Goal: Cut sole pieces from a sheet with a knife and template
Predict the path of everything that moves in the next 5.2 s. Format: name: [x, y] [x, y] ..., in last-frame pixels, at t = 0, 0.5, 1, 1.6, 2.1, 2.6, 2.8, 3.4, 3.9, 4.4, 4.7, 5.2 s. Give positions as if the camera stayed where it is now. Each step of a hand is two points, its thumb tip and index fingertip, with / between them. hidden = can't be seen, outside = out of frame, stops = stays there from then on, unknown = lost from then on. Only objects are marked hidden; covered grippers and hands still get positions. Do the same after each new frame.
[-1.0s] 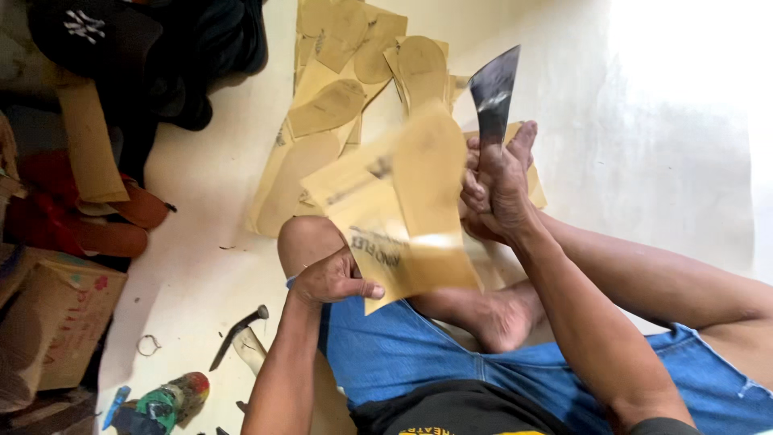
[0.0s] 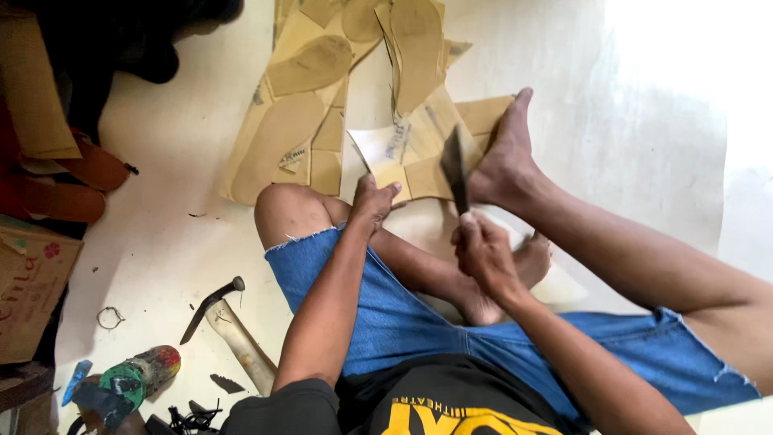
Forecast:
dark steel knife: [457, 179] [425, 221] [424, 222] [421, 203] [415, 183] [416, 175] [419, 172] [491, 186] [450, 204] [430, 277] [421, 274] [415, 261]
tan Rino Flex sheet with sole template: [413, 151] [413, 145] [412, 142] [411, 139] [413, 137] [419, 136] [420, 136] [412, 145] [343, 173] [345, 189] stops
left hand: [401, 183]/[393, 178] [399, 177]/[392, 176] [397, 177]/[390, 174] [397, 179]/[390, 170] [397, 179]/[392, 169] [401, 173]/[393, 162] [401, 170]/[392, 161] [424, 176]/[404, 186] [342, 191]/[322, 171] [356, 225]/[342, 207] stops
right hand: [465, 214]/[452, 234] [440, 247]/[432, 232] [437, 249]/[429, 234] [432, 228]/[424, 211] [426, 209]/[418, 194] [427, 200]/[419, 186] [429, 200]/[422, 188] [485, 225]/[484, 213] [470, 255]/[457, 243] [454, 316]/[445, 286] [443, 313]/[436, 286] [437, 294]/[430, 270]

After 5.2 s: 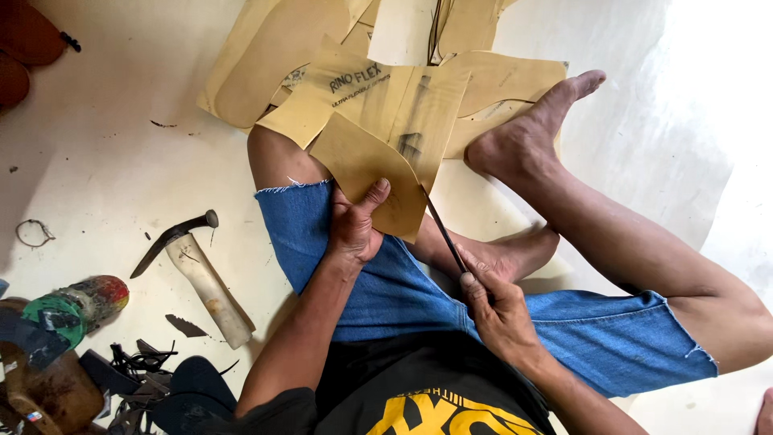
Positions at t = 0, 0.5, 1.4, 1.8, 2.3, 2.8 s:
dark steel knife: [444, 236] [449, 223] [450, 209] [441, 195] [429, 180] [430, 154]
tan Rino Flex sheet with sole template: [372, 137] [381, 135] [404, 139] [408, 141] [409, 143] [396, 139]
left hand: [387, 184]/[366, 158] [392, 184]/[367, 161] [401, 198]/[387, 176] [407, 205]/[395, 182] [410, 210]/[402, 187] [410, 209]/[401, 184]
right hand: [465, 276]/[459, 247] [476, 262]/[466, 236] [485, 240]/[473, 215] [476, 228]/[464, 203] [461, 216]/[450, 194] [456, 183]/[437, 167]

